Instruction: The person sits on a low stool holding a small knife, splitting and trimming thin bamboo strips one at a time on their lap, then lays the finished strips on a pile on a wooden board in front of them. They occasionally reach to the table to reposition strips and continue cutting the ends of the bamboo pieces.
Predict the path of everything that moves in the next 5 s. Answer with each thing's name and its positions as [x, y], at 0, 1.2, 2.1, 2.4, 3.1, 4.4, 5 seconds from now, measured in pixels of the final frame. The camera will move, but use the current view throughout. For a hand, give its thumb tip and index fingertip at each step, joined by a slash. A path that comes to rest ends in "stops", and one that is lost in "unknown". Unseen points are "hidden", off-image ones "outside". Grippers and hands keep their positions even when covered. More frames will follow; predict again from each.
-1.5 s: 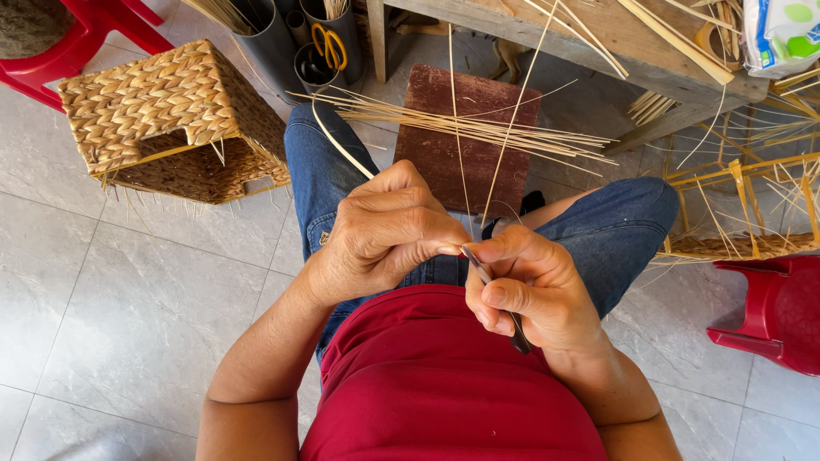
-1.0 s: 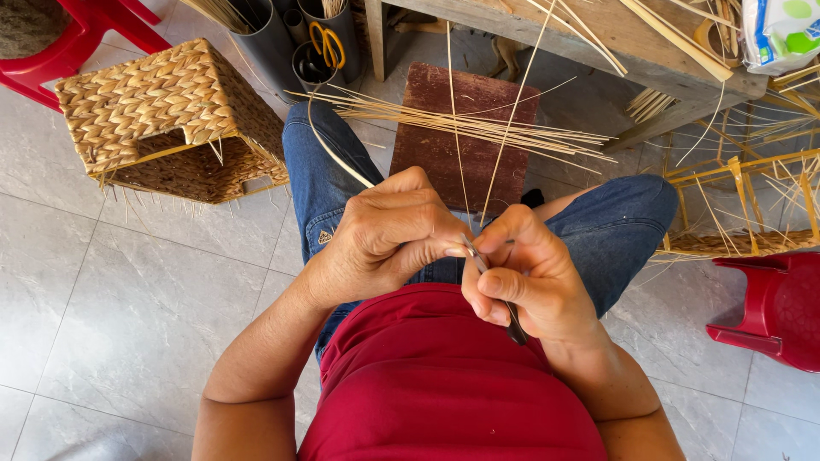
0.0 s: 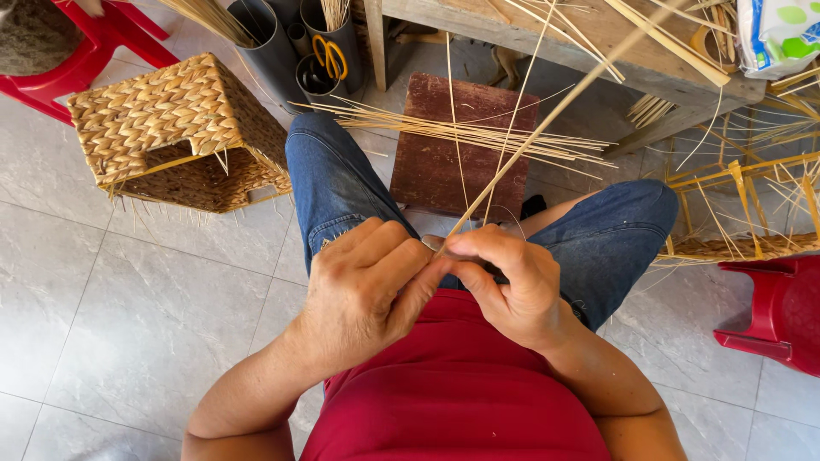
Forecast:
small black-handled knife: [477, 261] [548, 175] [605, 127] [619, 137] [569, 212] [560, 201] [558, 202]
long bamboo strip: [512, 160] [525, 164] [485, 203] [469, 221] [446, 117] [519, 100] [497, 101]
left hand: [453, 278]/[425, 270] [393, 227]/[405, 201] [394, 277]/[402, 292] [373, 282]/[382, 298] [455, 123]/[462, 118] [534, 118]/[528, 122] [507, 102]/[507, 106]
right hand: [447, 262]/[464, 244] [529, 168]/[551, 160] [592, 126]/[616, 117] [618, 133]/[641, 125] [581, 163]/[576, 165] [561, 159]/[554, 156] [557, 159]/[551, 157]

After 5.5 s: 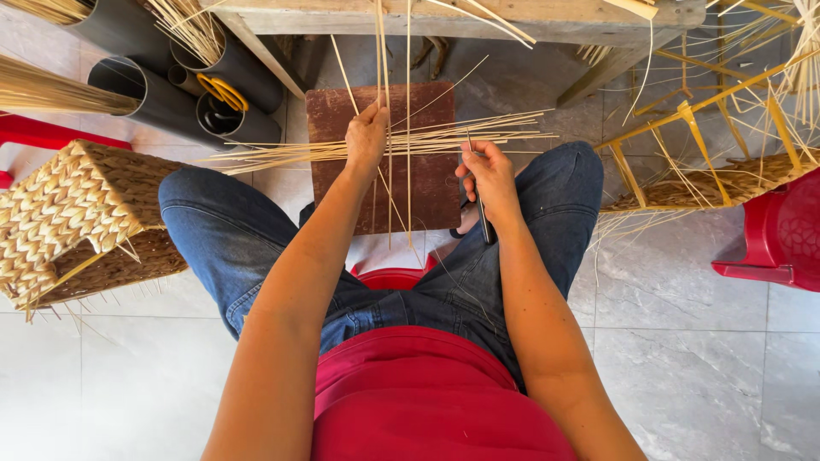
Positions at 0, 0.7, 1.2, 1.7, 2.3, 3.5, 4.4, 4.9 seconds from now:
small black-handled knife: [479, 199] [403, 254] [423, 262] [405, 309] [373, 361] [370, 361] [363, 352] [362, 326]
long bamboo strip: [383, 109] [338, 146] [294, 142] [269, 286] [290, 288] [286, 297] [280, 308] [284, 276]
left hand: [387, 100]/[384, 86] [338, 170]/[351, 150] [75, 126]/outside [292, 234]/[259, 197] [327, 250]/[316, 228] [333, 274]/[304, 250] [320, 298]/[284, 288] [299, 275]/[268, 240]
right hand: [466, 151]/[462, 149] [374, 235]/[372, 235] [386, 233]/[384, 235] [405, 284]/[390, 178] [367, 324]/[354, 222] [361, 323]/[350, 241] [349, 317]/[342, 241] [341, 285]/[333, 222]

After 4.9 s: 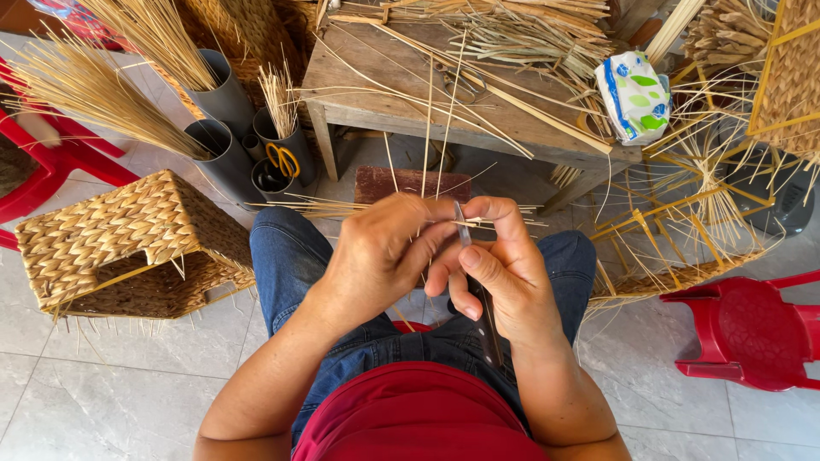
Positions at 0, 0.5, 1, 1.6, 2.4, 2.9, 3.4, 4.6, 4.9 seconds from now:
small black-handled knife: [477, 282] [453, 289] [444, 284] [441, 309] [439, 296] [442, 287] [484, 285] [439, 297] [443, 296]
long bamboo strip: [436, 237] [420, 214] [422, 197] [393, 187] [421, 206] [424, 202] [483, 211] [380, 163] [369, 192]
thin split bamboo strips: hidden hidden hidden [388, 162] [285, 167] [289, 190] [348, 199] [387, 194] [387, 194]
left hand: [454, 231]/[449, 201] [465, 200]/[451, 192] [435, 172]/[421, 133] [386, 124]/[382, 135] [251, 164]/[249, 161] [249, 192]/[250, 191] [335, 186]/[338, 188] [375, 109]/[387, 90] [367, 134]/[366, 88]
right hand: [471, 247]/[464, 212] [431, 235]/[420, 210] [418, 237]/[413, 224] [410, 271]/[407, 262] [421, 253]/[423, 247] [419, 245]/[419, 249] [466, 255]/[463, 258] [409, 293]/[411, 293] [421, 270]/[414, 257]

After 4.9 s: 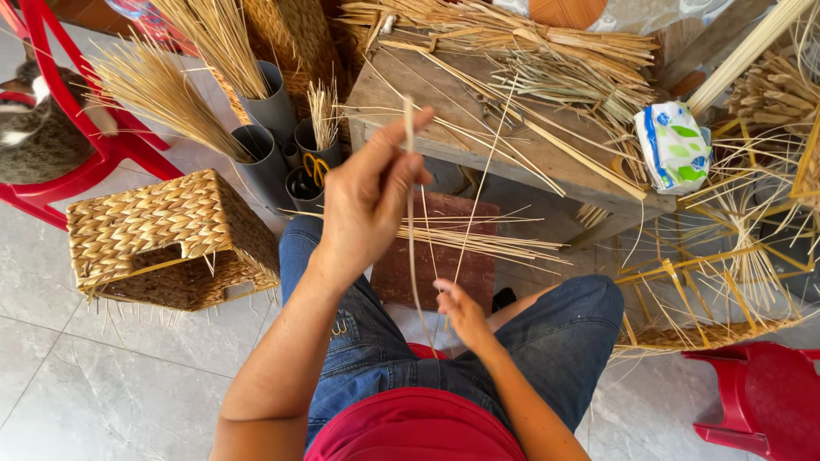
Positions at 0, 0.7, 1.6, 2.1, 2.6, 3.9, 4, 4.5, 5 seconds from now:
small black-handled knife: [462, 326] [504, 328] [501, 334] [498, 339] [497, 346] [497, 345] [497, 345] [498, 340] [493, 329]
long bamboo strip: [411, 218] [459, 279] [460, 286] [459, 290] [457, 295] [459, 294] [459, 294] [458, 291] [461, 284]
left hand: [417, 162]/[423, 118] [465, 280]/[497, 241] [471, 283]/[489, 248] [468, 284]/[489, 252] [474, 286]/[485, 259] [470, 289]/[486, 259] [468, 287]/[487, 257] [463, 291]/[481, 266] [473, 277]/[477, 264]
right hand: [440, 296]/[435, 282] [511, 303]/[504, 250] [506, 309]/[499, 264] [502, 314]/[496, 269] [498, 322]/[492, 275] [497, 318]/[493, 276] [499, 316]/[493, 275] [494, 304]/[494, 276] [488, 298]/[485, 266]

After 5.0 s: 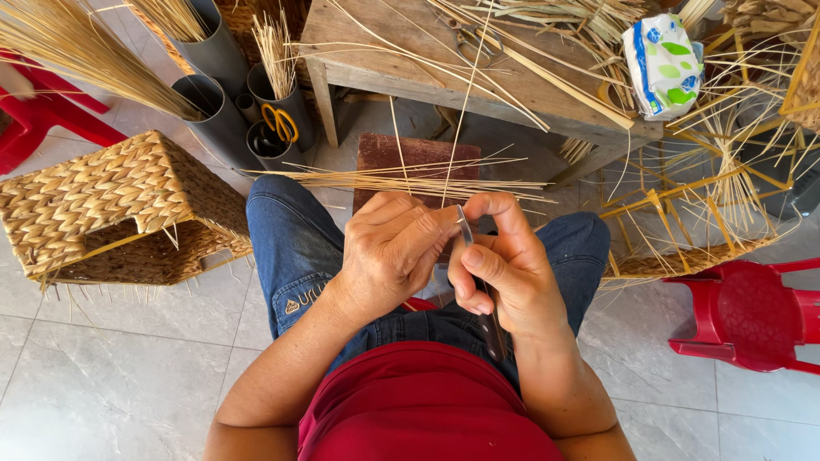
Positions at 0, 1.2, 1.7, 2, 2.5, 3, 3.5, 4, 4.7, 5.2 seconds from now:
small black-handled knife: [479, 282] [473, 286] [439, 284] [452, 271] [454, 271] [440, 285] [450, 309] [449, 269] [474, 265] [479, 263]
long bamboo strip: [442, 237] [443, 223] [402, 163] [418, 168] [416, 174] [407, 170] [376, 137] [412, 186] [464, 194] [475, 189]
thin bamboo sliver: hidden hidden hidden hidden hidden hidden hidden [408, 169] [325, 143] [307, 145]
left hand: [454, 228]/[458, 214] [463, 204]/[456, 199] [402, 29]/[385, 35] [434, 182]/[425, 145] [426, 184]/[418, 178] [410, 136]/[407, 144] [339, 78]/[349, 95] [411, 166]/[413, 153] [353, 157]/[350, 154] [341, 140]/[338, 139]
right hand: [472, 249]/[468, 215] [447, 228]/[443, 201] [409, 245]/[410, 239] [425, 227]/[425, 223] [427, 223]/[428, 219] [415, 250]/[417, 248] [425, 267]/[428, 269] [432, 236]/[421, 238] [459, 236]/[456, 234] [464, 236]/[463, 232]

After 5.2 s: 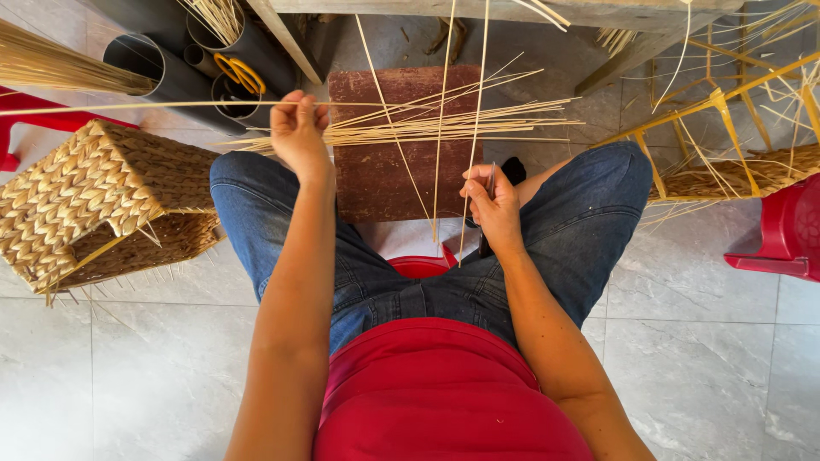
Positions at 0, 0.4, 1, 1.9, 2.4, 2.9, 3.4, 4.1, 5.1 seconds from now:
small black-handled knife: [488, 211] [483, 203] [460, 212] [470, 243] [438, 288] [435, 295] [435, 296] [427, 287] [417, 263]
long bamboo strip: [477, 122] [459, 113] [393, 85] [383, 224] [374, 246] [371, 251] [370, 252] [367, 251] [364, 243]
thin bamboo sliver: [263, 104] [358, 113] [379, 112] hidden hidden hidden hidden hidden hidden
left hand: [303, 88]/[300, 87] [379, 95]/[383, 100] [387, 52]/[395, 33] [403, 168]/[400, 134] [404, 215]/[395, 193] [401, 220]/[396, 199] [391, 223]/[388, 196] [387, 217]/[379, 191] [378, 216]/[372, 202]
right hand: [469, 182]/[467, 177] [458, 186]/[457, 181] [434, 197]/[432, 196] [475, 226]/[459, 149] [436, 262]/[423, 188] [436, 270]/[422, 194] [432, 270]/[423, 199] [419, 253]/[408, 190] [403, 228]/[398, 184]

